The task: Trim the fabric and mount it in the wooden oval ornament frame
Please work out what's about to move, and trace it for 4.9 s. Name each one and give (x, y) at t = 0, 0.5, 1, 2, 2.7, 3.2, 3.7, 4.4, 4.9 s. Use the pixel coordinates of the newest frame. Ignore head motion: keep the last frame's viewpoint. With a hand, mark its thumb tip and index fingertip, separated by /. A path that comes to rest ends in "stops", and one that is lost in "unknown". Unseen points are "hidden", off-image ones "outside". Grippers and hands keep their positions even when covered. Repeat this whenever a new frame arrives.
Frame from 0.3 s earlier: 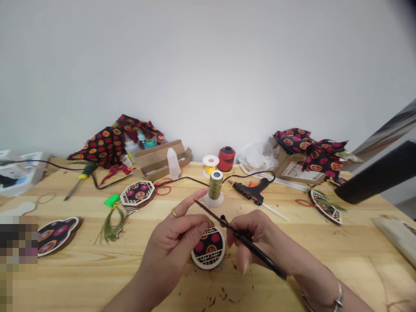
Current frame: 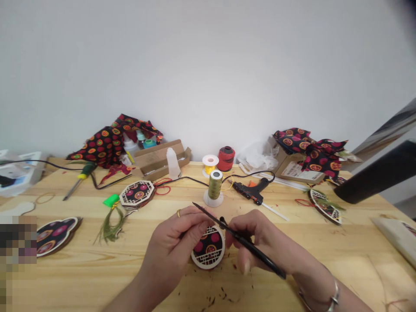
black-handled scissors: (235, 235) (246, 221) (283, 239) (312, 233) stops
strand of green thread: (209, 222) (200, 213) (198, 215) (203, 213) (201, 186) hidden hidden (204, 208) (204, 209)
left hand: (207, 223)/(219, 224) (197, 217)/(204, 221) (197, 216)/(203, 218) (205, 219)/(215, 216) (190, 205)/(196, 200) (182, 208)/(190, 204) (196, 209)/(205, 213) (209, 210)/(213, 210) (208, 210)/(210, 223)
right hand: (231, 271)/(234, 256) (238, 244)/(252, 231) (290, 246)/(285, 238) (204, 206)/(201, 210) (210, 163)/(213, 170) unknown

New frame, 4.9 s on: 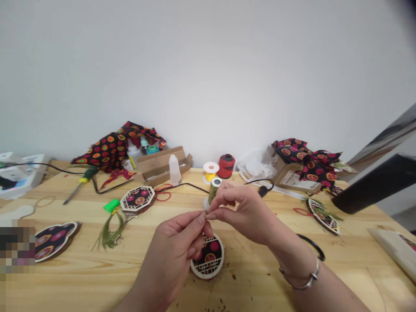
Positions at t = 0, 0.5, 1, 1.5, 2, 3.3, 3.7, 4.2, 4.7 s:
strand of green thread: (207, 216) (208, 215) (208, 213) (209, 218) (207, 213) (208, 216) (211, 212) (222, 203) (244, 184)
left hand: (210, 217)/(212, 230) (211, 216)/(213, 232) (212, 217)/(214, 231) (213, 221)/(217, 234) (208, 216)/(215, 219) (213, 220)/(214, 232) (212, 221)/(213, 228) (210, 222)/(213, 229) (200, 215)/(197, 204)
right hand: (208, 214)/(212, 218) (211, 210)/(212, 217) (209, 211)/(207, 212) (210, 215)/(211, 220) (211, 207)/(212, 216) (204, 216)/(210, 217) (212, 203)/(216, 206) (235, 182)/(239, 188) (259, 167)/(259, 172)

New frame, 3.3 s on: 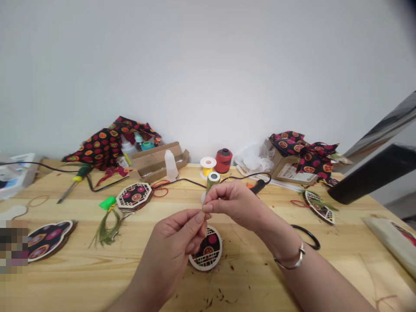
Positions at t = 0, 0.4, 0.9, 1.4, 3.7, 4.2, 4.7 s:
strand of green thread: (204, 211) (206, 207) (218, 197) (240, 177) (194, 234) stops
left hand: (209, 214)/(210, 225) (208, 215)/(210, 222) (207, 216)/(210, 223) (196, 210)/(194, 199) (203, 213)/(201, 220) (206, 216)/(203, 224) (204, 216)/(204, 224)
right hand: (200, 210)/(206, 211) (208, 197)/(212, 200) (230, 175)/(235, 181) (254, 159)/(255, 165) unknown

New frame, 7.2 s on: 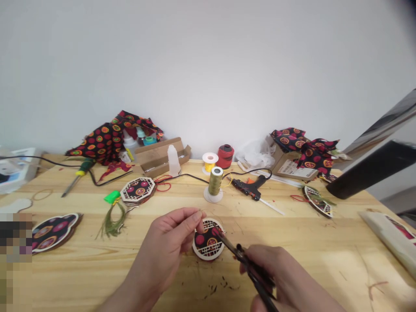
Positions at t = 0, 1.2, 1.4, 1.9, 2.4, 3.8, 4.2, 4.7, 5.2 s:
black-handled scissors: hidden (236, 247) (236, 246) (244, 250) (278, 231) (288, 231) stops
strand of green thread: (202, 218) (208, 224) (208, 224) (217, 237) (208, 226) (209, 218) (205, 223) (225, 220) (225, 218)
left hand: (205, 213)/(205, 226) (215, 223)/(217, 228) (215, 223)/(215, 230) (219, 236)/(227, 241) (211, 224)/(214, 227) (207, 215)/(212, 214) (203, 207)/(207, 210) (225, 227)/(228, 234) (226, 230)/(230, 237)

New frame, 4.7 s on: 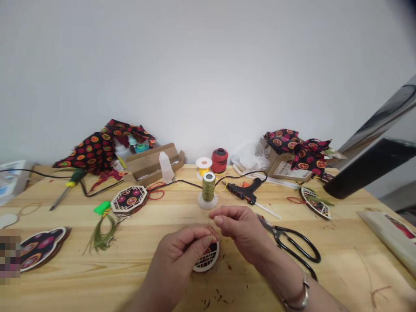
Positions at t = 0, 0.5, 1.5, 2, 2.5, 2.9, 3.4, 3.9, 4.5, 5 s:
strand of green thread: (214, 230) (215, 227) (206, 231) (208, 228) (209, 226) (209, 231) (209, 233) (209, 236) (210, 231) (208, 223)
left hand: (215, 238)/(219, 245) (216, 241)/(221, 248) (209, 225)/(210, 237) (210, 229)/(211, 247) (210, 231)/(211, 247) (212, 231)/(210, 252) (214, 231)/(210, 256) (215, 235)/(210, 259) (210, 233)/(213, 254) (208, 227)/(210, 243)
right hand: (213, 221)/(211, 218) (217, 213)/(220, 218) (207, 232)/(208, 236) (210, 227)/(212, 233) (211, 222)/(208, 230) (208, 231)/(205, 226) (208, 236)/(206, 229) (208, 238)/(212, 236) (209, 226)/(215, 235) (211, 216)/(211, 228)

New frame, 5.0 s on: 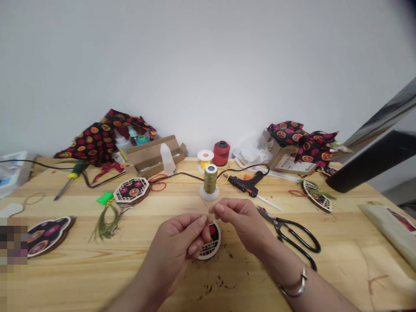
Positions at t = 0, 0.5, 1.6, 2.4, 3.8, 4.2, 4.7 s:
strand of green thread: (211, 213) (209, 209) (208, 216) (209, 218) (209, 213) (209, 213) (203, 231)
left hand: (210, 217)/(212, 232) (207, 215)/(208, 233) (209, 216)/(207, 234) (209, 219)/(217, 228) (208, 216)/(207, 227) (206, 217)/(207, 223) (203, 214)/(205, 218)
right hand: (214, 207)/(214, 218) (219, 199)/(213, 207) (210, 218)/(209, 210) (214, 214)/(218, 223) (213, 212)/(213, 208) (213, 211)/(219, 215) (208, 297)/(223, 311)

